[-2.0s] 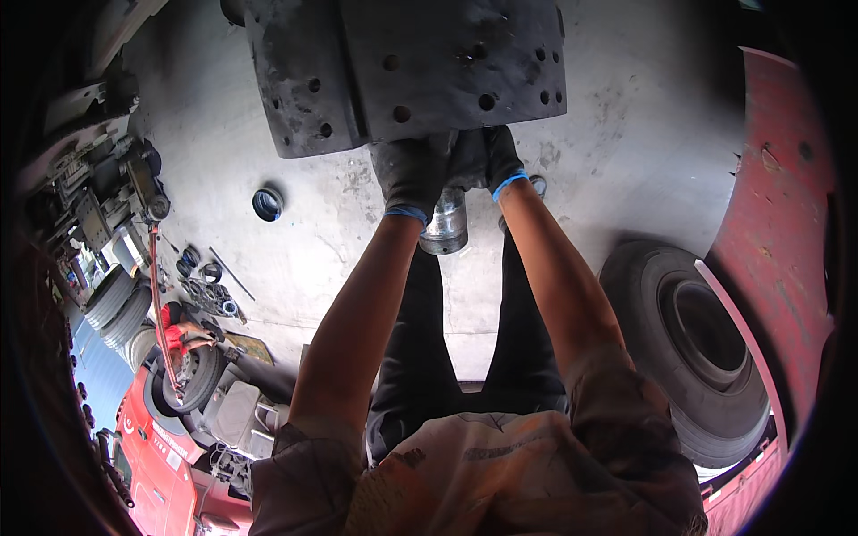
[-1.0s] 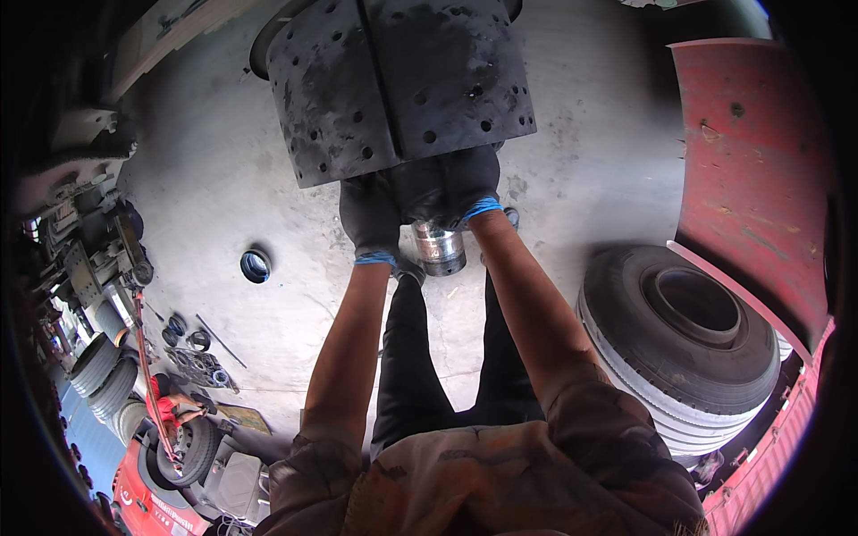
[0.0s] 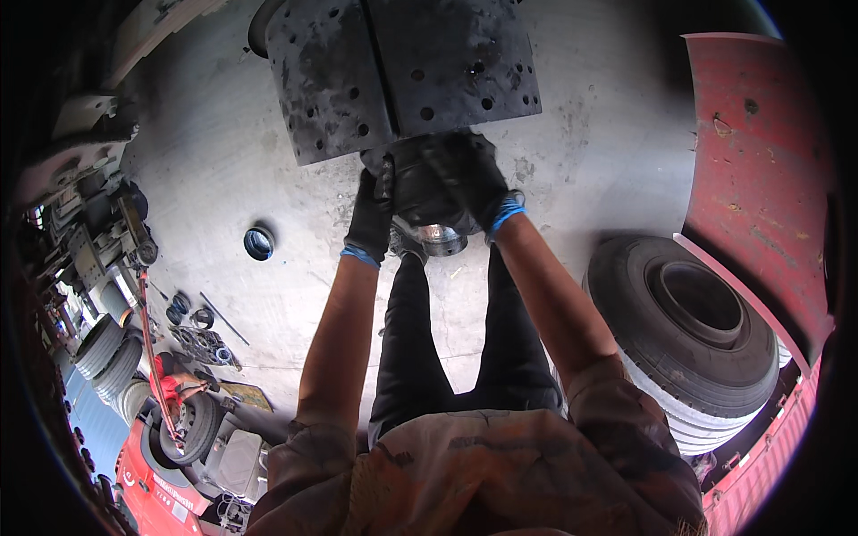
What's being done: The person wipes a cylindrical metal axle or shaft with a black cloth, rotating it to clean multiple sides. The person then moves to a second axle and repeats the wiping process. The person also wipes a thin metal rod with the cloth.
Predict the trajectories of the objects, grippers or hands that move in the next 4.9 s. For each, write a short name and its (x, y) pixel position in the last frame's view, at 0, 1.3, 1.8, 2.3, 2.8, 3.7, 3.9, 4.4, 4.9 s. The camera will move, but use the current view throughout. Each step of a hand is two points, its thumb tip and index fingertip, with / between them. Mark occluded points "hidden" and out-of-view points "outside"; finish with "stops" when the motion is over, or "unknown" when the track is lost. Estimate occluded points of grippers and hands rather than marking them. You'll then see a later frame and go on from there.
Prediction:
black cloth: (422, 185) (427, 182) (432, 213) (441, 246) (440, 236) (446, 269) (435, 281) (334, 307) (293, 326)
left hand: (384, 172)/(384, 158) (403, 159)/(410, 146) (429, 204)/(424, 188) (431, 238)/(428, 216) (423, 223)/(423, 201) (429, 277)/(431, 270) (414, 282)/(418, 274) (299, 334)/(310, 317) (245, 370)/(254, 344)
right hand: (429, 156)/(433, 140) (448, 145)/(447, 133) (471, 188)/(464, 180) (464, 225)/(470, 220) (458, 207)/(462, 193) (453, 254)/(461, 247) (445, 267)/(449, 257) (360, 305)/(348, 292) (379, 233)/(370, 234)

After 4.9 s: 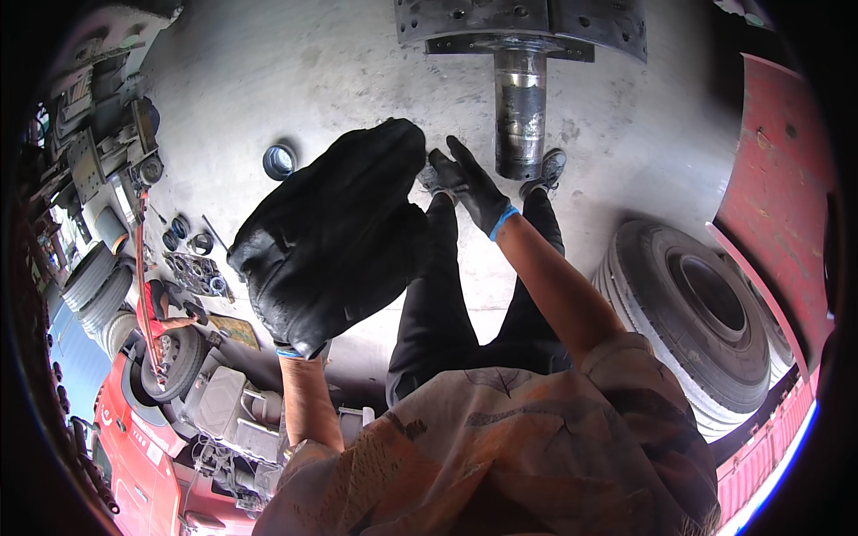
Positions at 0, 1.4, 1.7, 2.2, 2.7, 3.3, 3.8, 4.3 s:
black cloth: (332, 234) (404, 162) (413, 165) (368, 183) (369, 186) (262, 184) (314, 150) (311, 184)
left hand: (263, 282)/(279, 253) (346, 213)/(363, 186) (374, 211)/(386, 192) (368, 244)/(369, 218) (370, 255)/(365, 238) (278, 249)/(285, 217) (269, 225)/(285, 189) (296, 228)/(289, 209)
right hand: (451, 145)/(434, 148) (382, 240)/(374, 221) (398, 248)/(394, 223) (404, 167)/(397, 155) (374, 210)/(376, 149) (313, 241)/(312, 181) (391, 113)/(372, 106) (331, 178)/(332, 108)

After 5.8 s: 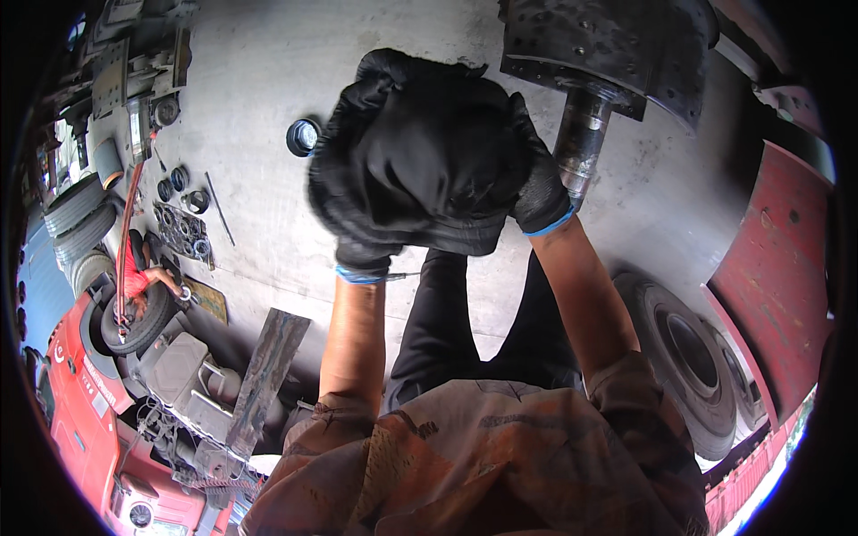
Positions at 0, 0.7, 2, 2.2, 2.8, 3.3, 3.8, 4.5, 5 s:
black cloth: (418, 154) (402, 204) (592, 141) (584, 144) (584, 139) (552, 139) (571, 153) (561, 147) (557, 147)
left hand: (421, 199)/(377, 152) (383, 259)/(364, 217) (591, 138)/(620, 97) (564, 136)/(571, 108) (563, 150)/(559, 94) (528, 96)/(526, 83) (578, 124)/(556, 89) (548, 114)/(548, 92) (538, 106)/(538, 91)
right hand: (524, 103)/(473, 96) (537, 187)/(517, 172) (596, 157)/(609, 125) (609, 155)/(616, 129) (624, 150)/(609, 132) (582, 121)/(591, 109) (581, 121)/(587, 107) (598, 119)/(603, 111) (585, 123)/(600, 116)

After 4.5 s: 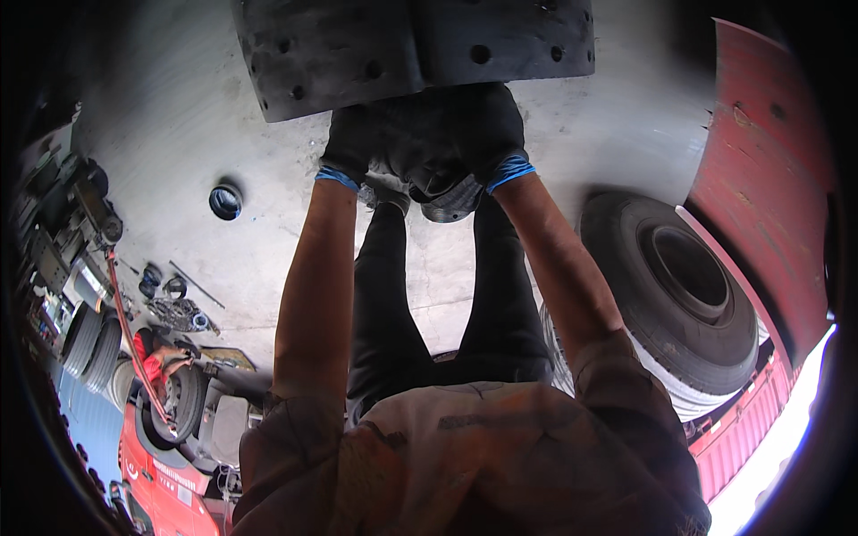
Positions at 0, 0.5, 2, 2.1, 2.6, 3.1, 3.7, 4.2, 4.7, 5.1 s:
black cloth: (422, 147) (421, 145) (426, 140) (419, 139) (428, 170) (426, 161) (429, 170) (436, 209) (420, 240) (339, 240)
left hand: (399, 109)/(389, 81) (387, 102)/(382, 82) (389, 89)/(395, 74) (391, 95)/(393, 78) (397, 156)/(398, 149) (389, 142)/(386, 138) (409, 152)/(404, 143) (412, 194)/(407, 183) (405, 227)/(397, 218) (311, 254)/(306, 238)
right hand: (450, 96)/(458, 79) (438, 106)/(457, 86) (425, 94)/(449, 76) (426, 92)/(443, 70) (454, 148)/(464, 139) (443, 122)/(463, 104) (456, 138)/(458, 136) (466, 195)/(468, 188) (434, 236)/(430, 231) (371, 220)/(363, 212)

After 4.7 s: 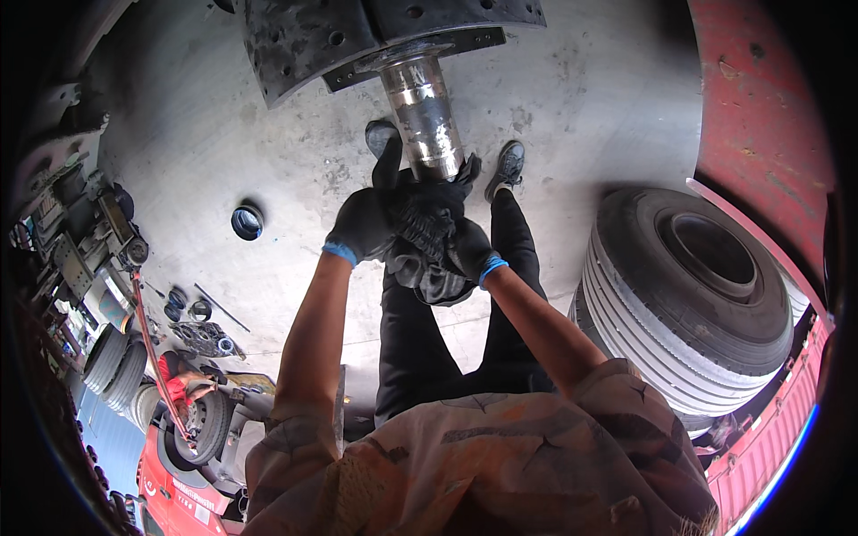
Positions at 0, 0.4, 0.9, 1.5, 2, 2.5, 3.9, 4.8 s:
black cloth: (426, 230) (345, 230) (301, 185) (334, 192) (348, 169) (345, 178) (353, 131) (353, 110)
left hand: (408, 214)/(401, 208) (315, 240)/(311, 225) (337, 264)/(300, 248) (382, 262)/(383, 249) (345, 239)/(360, 215) (369, 215)/(369, 197) (403, 177)/(404, 166) (360, 104)/(366, 87)
right hand: (441, 228)/(439, 225) (377, 212)/(370, 206) (360, 239)/(343, 217) (377, 177)/(350, 167) (382, 210)/(369, 200) (387, 252)/(384, 232) (446, 218)/(438, 255) (518, 206)/(505, 231)

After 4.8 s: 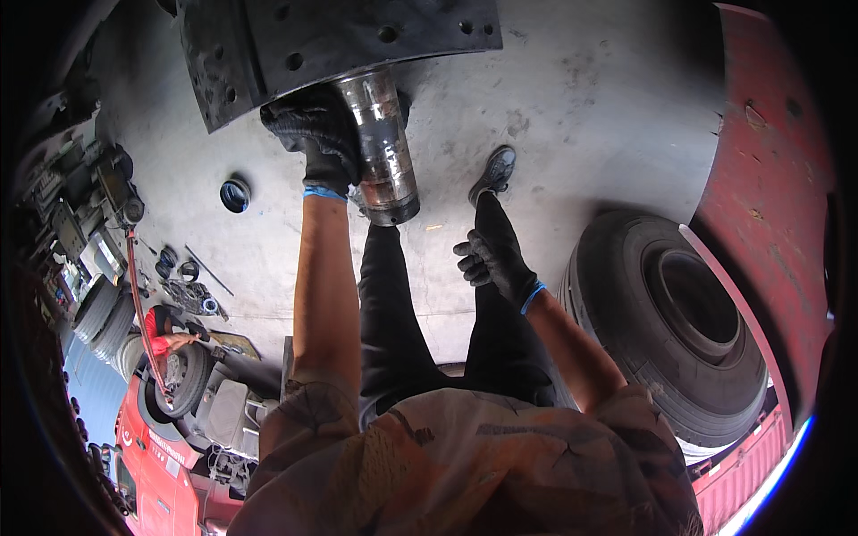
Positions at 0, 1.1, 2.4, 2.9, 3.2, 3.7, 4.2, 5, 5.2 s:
black cloth: (311, 121) (316, 122) (338, 143) (328, 141) (335, 137) (334, 139) (343, 216) (401, 231) (400, 233)
left hand: (318, 114)/(326, 96) (330, 119)/(341, 102) (334, 145)/(346, 127) (398, 120)/(376, 108) (367, 118)/(353, 100) (342, 138)/(360, 121) (369, 221)/(371, 191) (433, 261)/(423, 232) (421, 247)/(411, 217)
right hand: (473, 232)/(459, 254) (482, 228)/(470, 245) (445, 171)/(427, 172) (459, 185)/(442, 185) (503, 190)/(483, 191) (497, 216)/(475, 221) (430, 262)/(423, 262) (402, 243)/(405, 228) (403, 236)/(409, 221)

